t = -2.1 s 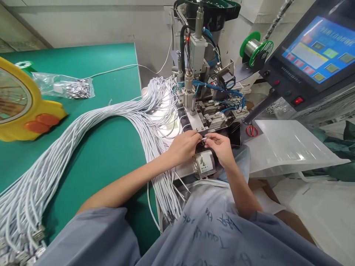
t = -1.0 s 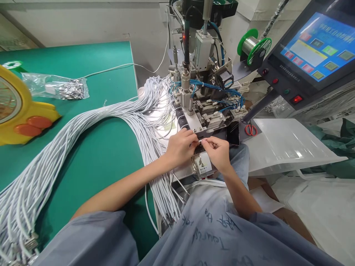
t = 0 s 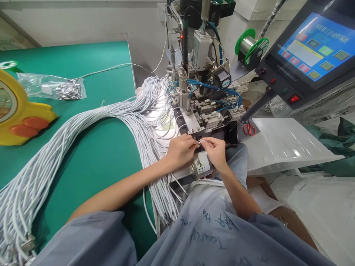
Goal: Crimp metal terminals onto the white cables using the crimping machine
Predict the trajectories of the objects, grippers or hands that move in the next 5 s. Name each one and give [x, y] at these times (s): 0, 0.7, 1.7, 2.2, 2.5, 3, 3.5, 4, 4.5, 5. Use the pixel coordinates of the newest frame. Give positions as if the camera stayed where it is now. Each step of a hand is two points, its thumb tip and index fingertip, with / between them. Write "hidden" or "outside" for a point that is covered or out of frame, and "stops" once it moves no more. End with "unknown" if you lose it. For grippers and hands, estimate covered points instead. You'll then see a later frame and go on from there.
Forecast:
white cable: [199, 143] [199, 143] [197, 145] [197, 145] [195, 146] [193, 146] [193, 147] [183, 139] hidden hidden
white cable: hidden hidden hidden hidden hidden [173, 169] [174, 172] [195, 165] [205, 142] [204, 141]
left hand: [197, 143]/[196, 145] [192, 147]/[195, 147] [186, 150]/[187, 154] [184, 151]/[185, 154] [183, 151]/[185, 154] [182, 148]/[185, 152] [183, 149]/[184, 149] [205, 152]/[200, 160] [201, 143]/[202, 147] [200, 143]/[204, 146]
right hand: [202, 141]/[199, 143] [202, 142]/[202, 145] [199, 140]/[204, 146] [201, 141]/[204, 146] [216, 140]/[214, 145] [169, 169]/[170, 166] [172, 170]/[172, 172] [191, 167]/[198, 173] [211, 140]/[208, 139] [205, 142]/[203, 143]

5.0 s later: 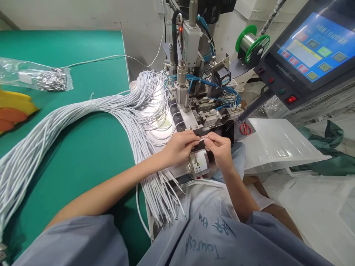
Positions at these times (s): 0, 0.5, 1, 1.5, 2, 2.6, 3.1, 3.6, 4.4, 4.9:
white cable: [202, 139] [200, 136] [200, 137] [199, 138] [199, 139] [200, 142] [197, 142] [197, 143] [194, 143] [193, 144]
left hand: [198, 141]/[202, 144] [198, 140]/[201, 142] [198, 142]/[202, 145] [193, 138]/[196, 141] [198, 143]/[200, 147] [198, 145]/[199, 146] [189, 145]/[192, 145] [189, 146]/[192, 144] [182, 148]/[183, 153] [180, 149]/[182, 154]

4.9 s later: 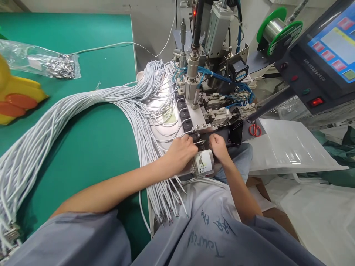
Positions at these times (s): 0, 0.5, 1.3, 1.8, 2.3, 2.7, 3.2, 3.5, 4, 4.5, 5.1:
white cable: [199, 143] [190, 133] hidden hidden hidden hidden hidden hidden hidden hidden hidden
white cable: hidden [180, 178] [209, 145] [207, 137] [207, 134] [207, 135] [207, 138] [207, 140] [206, 141] [204, 139] [203, 139]
left hand: [185, 148]/[186, 153] [180, 140]/[184, 139] [201, 145]/[200, 147] [200, 138]/[203, 138] [200, 136]/[203, 136] [200, 137]/[202, 136] [197, 135]/[200, 138] [200, 139]/[202, 140] [193, 145]/[196, 143] [191, 147]/[201, 141] [194, 146]/[198, 143]
right hand: [208, 135]/[212, 142] [180, 180]/[177, 174] [210, 144]/[209, 137] [205, 135]/[205, 137] [207, 134]/[204, 135] [209, 136]/[206, 140] [207, 138]/[205, 141] [208, 137]/[205, 140] [209, 140]/[206, 142] [206, 140]/[205, 143] [204, 138]/[206, 143]

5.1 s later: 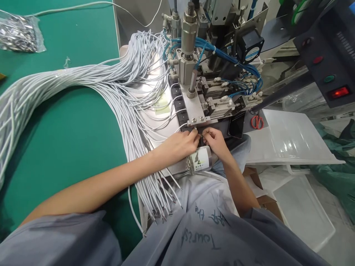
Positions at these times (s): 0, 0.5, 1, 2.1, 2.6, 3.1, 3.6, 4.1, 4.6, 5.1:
white cable: [200, 136] [199, 137] [197, 137] [181, 138] [182, 139] [167, 134] stops
bundle of white cables: [67, 76] [67, 76] [67, 76] [67, 76] [67, 76] [67, 76] [28, 90] [29, 91] [32, 90] [35, 88]
left hand: [190, 141]/[195, 138] [188, 141]/[189, 141] [183, 141]/[181, 147] [175, 139]/[183, 134] [177, 140]/[187, 133] [168, 120]/[166, 121] [149, 84]/[141, 55] [145, 54]/[132, 43] [126, 28]/[111, 28] [135, 32]/[129, 23]

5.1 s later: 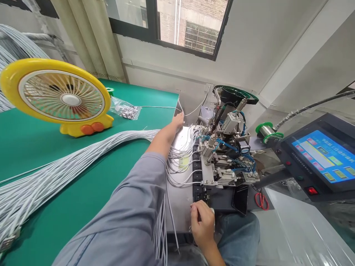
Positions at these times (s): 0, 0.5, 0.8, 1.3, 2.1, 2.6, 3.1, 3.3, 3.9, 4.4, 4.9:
bundle of white cables: [125, 136] [126, 137] [128, 134] [128, 137] [127, 139] [130, 135] [132, 135] [132, 134] [147, 135] stops
white cable: [172, 218] [172, 218] [172, 218] [172, 218] [172, 218] hidden hidden hidden hidden [191, 220] [223, 194]
left hand: [186, 122]/[184, 118] [189, 123]/[187, 120] [192, 141]/[189, 129] [188, 158]/[190, 144] [192, 148]/[191, 138] [186, 132]/[186, 126] [178, 148]/[180, 129] [179, 140]/[178, 127] [178, 152]/[180, 148] [188, 210]/[187, 213] [211, 191]/[214, 195]
right hand: [196, 207]/[191, 212] [195, 207]/[190, 213] [196, 207]/[191, 212] [198, 207]/[192, 212] [199, 209]/[194, 213] [199, 207]/[194, 212] [199, 207]/[194, 212] [199, 207]/[194, 212] [199, 212]/[194, 213] [226, 222]/[221, 218] [221, 199]/[218, 197]

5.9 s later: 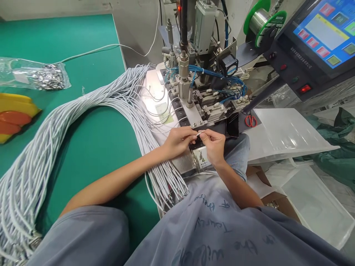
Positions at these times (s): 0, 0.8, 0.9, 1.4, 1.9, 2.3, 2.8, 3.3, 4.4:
white cable: [199, 134] [201, 136] [202, 137] [202, 137] [201, 137] [198, 140] [188, 135] hidden hidden
white cable: hidden hidden hidden hidden hidden hidden [192, 164] [204, 151] [204, 139]
left hand: [197, 136]/[200, 139] [194, 141]/[195, 142] [192, 141]/[195, 140] [193, 142]/[199, 138] [194, 143]/[198, 139] [189, 144]/[189, 146] [180, 138]/[182, 136] [205, 145]/[203, 144] [203, 142]/[206, 144]
right hand: [199, 134]/[196, 135] [207, 135]/[204, 137] [207, 136]/[205, 136] [204, 136]/[203, 139] [203, 135]/[203, 137] [201, 135]/[205, 140] [195, 167]/[192, 164] [204, 158]/[200, 150] [206, 137]/[204, 143]

